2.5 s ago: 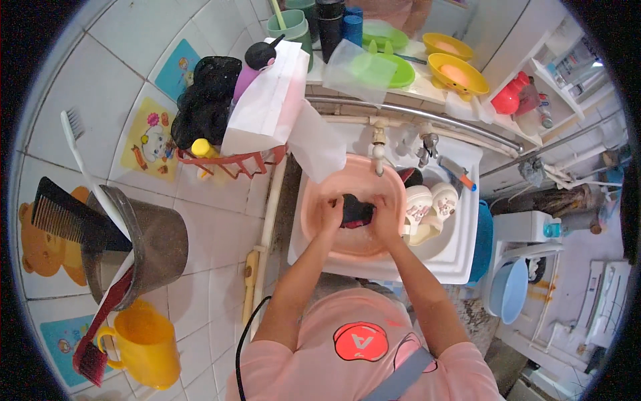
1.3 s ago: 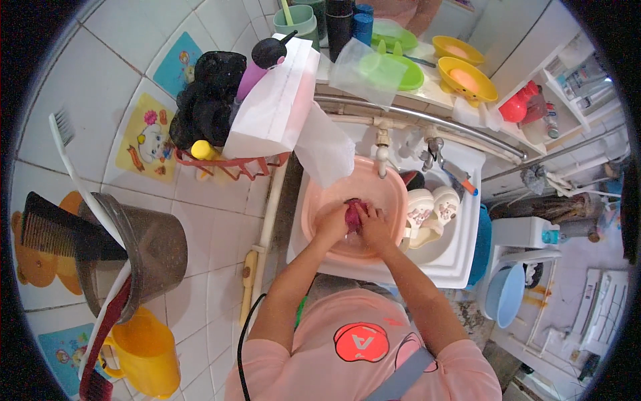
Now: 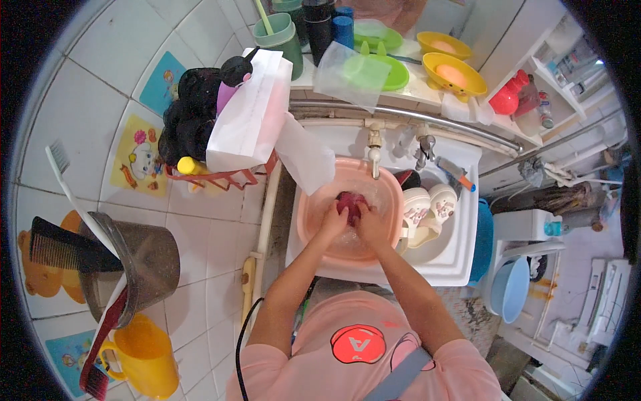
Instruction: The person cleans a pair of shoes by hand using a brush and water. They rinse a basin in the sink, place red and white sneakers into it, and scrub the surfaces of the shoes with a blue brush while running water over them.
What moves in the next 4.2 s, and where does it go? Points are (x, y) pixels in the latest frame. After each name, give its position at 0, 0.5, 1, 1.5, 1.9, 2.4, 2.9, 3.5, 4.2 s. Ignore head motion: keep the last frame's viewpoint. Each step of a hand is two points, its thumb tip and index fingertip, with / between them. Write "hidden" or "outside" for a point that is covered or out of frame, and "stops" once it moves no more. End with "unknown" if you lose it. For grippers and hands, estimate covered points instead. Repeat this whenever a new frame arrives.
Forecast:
black and red cloth: (350, 206) (356, 208) (342, 213) (353, 203) (346, 217) (356, 207) (349, 219) (372, 205) (364, 205)
left hand: (345, 208)/(340, 200) (344, 199)/(340, 194) (344, 199)/(353, 203) (340, 207)/(341, 196) (345, 209)/(341, 201) (342, 199)/(335, 191) (348, 201)/(359, 208) (375, 216)/(376, 200) (368, 215)/(370, 207)
right hand: (360, 214)/(362, 198) (368, 207)/(370, 194) (341, 220)/(339, 216) (371, 212)/(371, 197) (357, 219)/(354, 205) (371, 207)/(372, 193) (358, 228)/(353, 216) (381, 210)/(380, 195) (371, 207)/(368, 198)

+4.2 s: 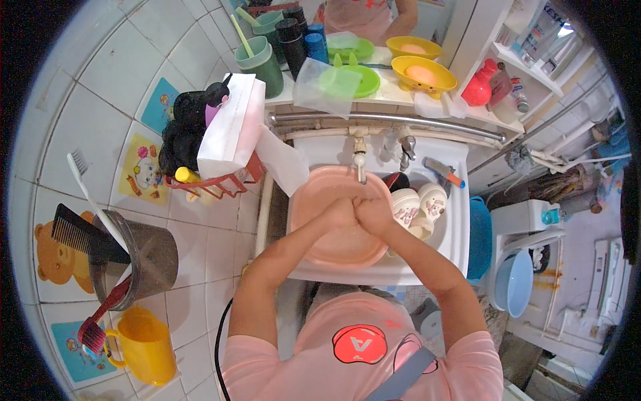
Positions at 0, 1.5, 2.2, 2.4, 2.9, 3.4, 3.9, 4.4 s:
black and red cloth: (357, 210) (329, 175) (320, 182) (330, 179) (361, 162) (385, 186) (503, 319) outside
pink plastic basin: (340, 217) (351, 216) (338, 226) (336, 231) (331, 238) (399, 259) (496, 353) outside
left hand: (361, 218)/(363, 211) (329, 191)/(327, 164) (318, 198)/(309, 190) (331, 193)/(319, 185) (358, 180)/(344, 171) (384, 214)/(374, 197) (494, 336)/(516, 315) outside
right hand: (363, 211)/(360, 203) (383, 249)/(384, 238) (365, 261)/(362, 250) (362, 264)/(358, 253) (339, 264)/(338, 271) (404, 286)/(403, 276) (465, 370)/(470, 365) outside

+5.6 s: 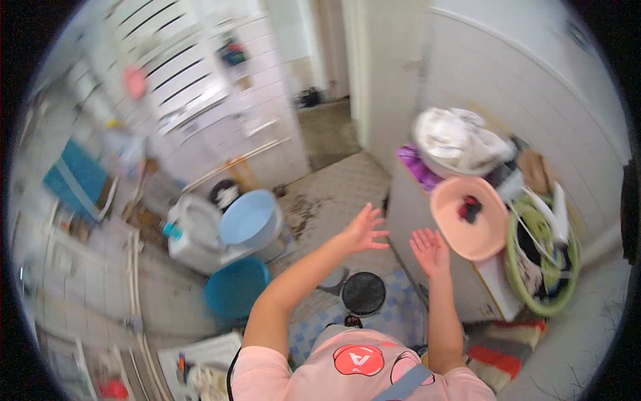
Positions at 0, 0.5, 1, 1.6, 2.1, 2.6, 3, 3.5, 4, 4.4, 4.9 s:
blue brush with orange handle: (181, 365) (181, 365) (181, 365) (181, 365) (190, 368) (193, 364) (201, 387) outside outside outside outside
cream clog shoe: (203, 386) (203, 386) (203, 386) (203, 386) (203, 386) outside outside outside outside stops
left hand: (368, 204)/(377, 212) (216, 327)/(233, 319) outside/(225, 399) outside outside (232, 396)/outside outside outside outside stops
right hand: (436, 232)/(423, 230) (272, 274)/(266, 281) (222, 367)/(225, 371) (196, 364)/(195, 363) (192, 352)/(189, 351) (208, 360)/(210, 359) (219, 384)/(219, 384) outside/(221, 399) outside (226, 391)/(224, 386) outside

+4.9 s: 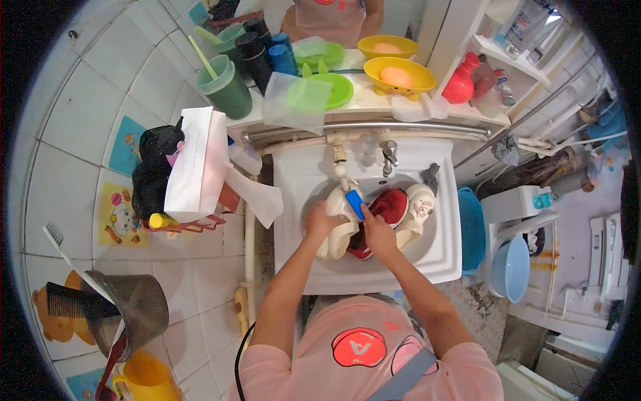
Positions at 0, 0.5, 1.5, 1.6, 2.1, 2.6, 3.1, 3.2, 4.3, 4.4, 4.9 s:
blue brush with orange handle: (356, 206) (361, 201) (374, 194) (375, 193) (343, 158) (357, 169) (358, 160) (370, 178) (369, 203) (361, 206) (355, 206)
right hand: (364, 227)/(365, 208) (366, 219)/(370, 202) (372, 209)/(379, 198) (371, 211)/(378, 201) (345, 178)/(356, 175) (351, 194)/(365, 177) (357, 183)/(365, 166) (368, 196)/(376, 181) (367, 218)/(377, 203) (366, 219)/(375, 203) (362, 223)/(367, 204)

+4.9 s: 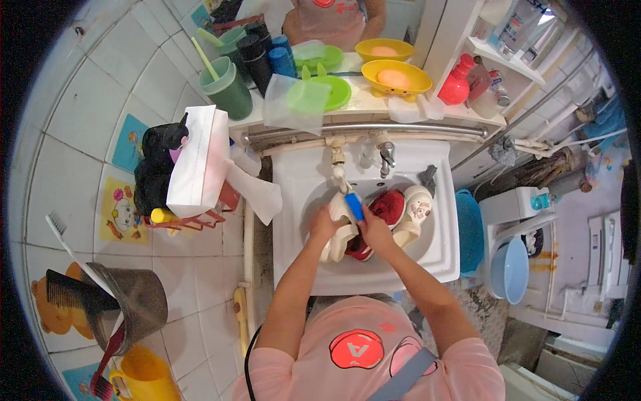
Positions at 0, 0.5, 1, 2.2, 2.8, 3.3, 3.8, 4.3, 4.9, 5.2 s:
blue brush with orange handle: (355, 208) (356, 208) (370, 199) (358, 203) (349, 214) (373, 198) (368, 193) (374, 193) (359, 190) (373, 198)
left hand: (346, 221)/(333, 209) (346, 220)/(333, 207) (340, 220)/(333, 202) (336, 218)/(328, 210) (333, 218)/(324, 209) (333, 220)/(321, 196) (350, 210)/(338, 186) (355, 211)/(345, 191) stops
right hand: (361, 224)/(366, 206) (364, 220)/(371, 204) (373, 213)/(379, 201) (361, 222)/(368, 205) (355, 230)/(360, 214) (373, 213)/(378, 203) (369, 206)/(374, 195) (374, 203)/(378, 193) (373, 200)/(374, 192) (375, 208)/(378, 198)

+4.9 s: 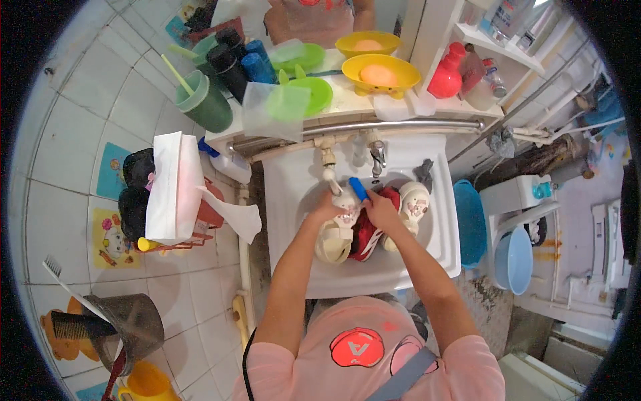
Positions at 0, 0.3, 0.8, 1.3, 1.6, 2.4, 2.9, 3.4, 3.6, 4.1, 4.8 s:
blue brush with orange handle: (359, 190) (372, 198) (360, 204) (360, 206) (360, 209) (365, 198) (356, 200) (351, 221) (355, 211) (350, 220) (357, 209)
left hand: (352, 211)/(343, 190) (352, 210)/(344, 187) (348, 206)/(337, 186) (341, 205)/(334, 184) (339, 203)/(333, 182) (334, 203)/(342, 188) (333, 204)/(333, 183) (331, 203)/(331, 182) (333, 202)/(334, 183) (335, 200)/(330, 182) (342, 198)/(333, 183)
right hand: (372, 200)/(374, 191) (374, 209)/(378, 198) (363, 222)/(371, 204) (363, 224)/(371, 207) (365, 222)/(371, 205) (368, 212)/(372, 199) (357, 221)/(361, 206) (354, 237)/(358, 218) (358, 230)/(361, 211) (359, 235)/(360, 219) (358, 227)/(364, 211)

